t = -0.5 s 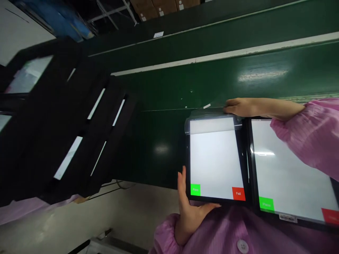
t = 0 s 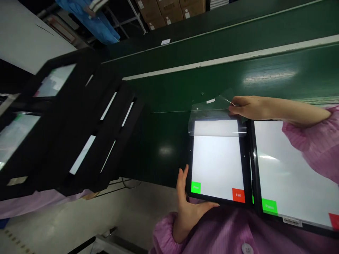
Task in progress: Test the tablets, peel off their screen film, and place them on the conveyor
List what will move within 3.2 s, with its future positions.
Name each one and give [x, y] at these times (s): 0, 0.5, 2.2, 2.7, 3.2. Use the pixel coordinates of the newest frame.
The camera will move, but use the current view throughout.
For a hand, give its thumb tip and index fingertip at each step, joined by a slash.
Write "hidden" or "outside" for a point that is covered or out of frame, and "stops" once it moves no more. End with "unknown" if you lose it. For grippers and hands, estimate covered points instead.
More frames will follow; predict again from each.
clear screen film: [216, 116] [216, 119] hidden hidden [213, 160]

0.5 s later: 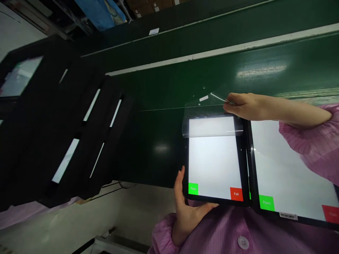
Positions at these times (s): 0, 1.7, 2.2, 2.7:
clear screen film: [211, 115] hidden hidden [209, 158]

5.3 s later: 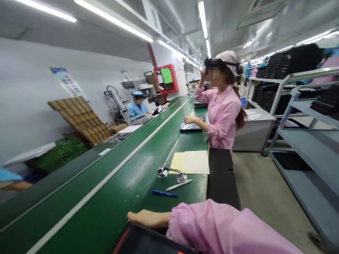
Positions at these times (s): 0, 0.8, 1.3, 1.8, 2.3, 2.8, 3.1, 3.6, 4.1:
black tablet: [148, 243] [148, 243] [148, 243] [148, 243] [148, 243] [148, 243] [148, 243] outside outside
right hand: [117, 214]/[122, 235] [126, 244]/[125, 246] outside unknown

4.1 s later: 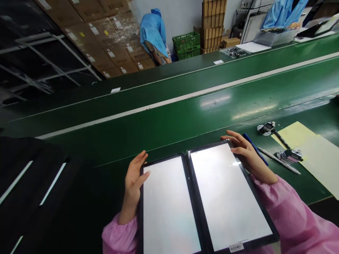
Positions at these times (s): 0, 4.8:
black tablet: [168, 208] [166, 129]
black tablet: [229, 195] [243, 107]
clear screen film: [229, 195] [243, 107]
clear screen film: [168, 208] [166, 129]
left hand: [148, 168]/[142, 154] [154, 179]/[160, 165]
right hand: [229, 148]/[223, 132] [226, 144]/[219, 138]

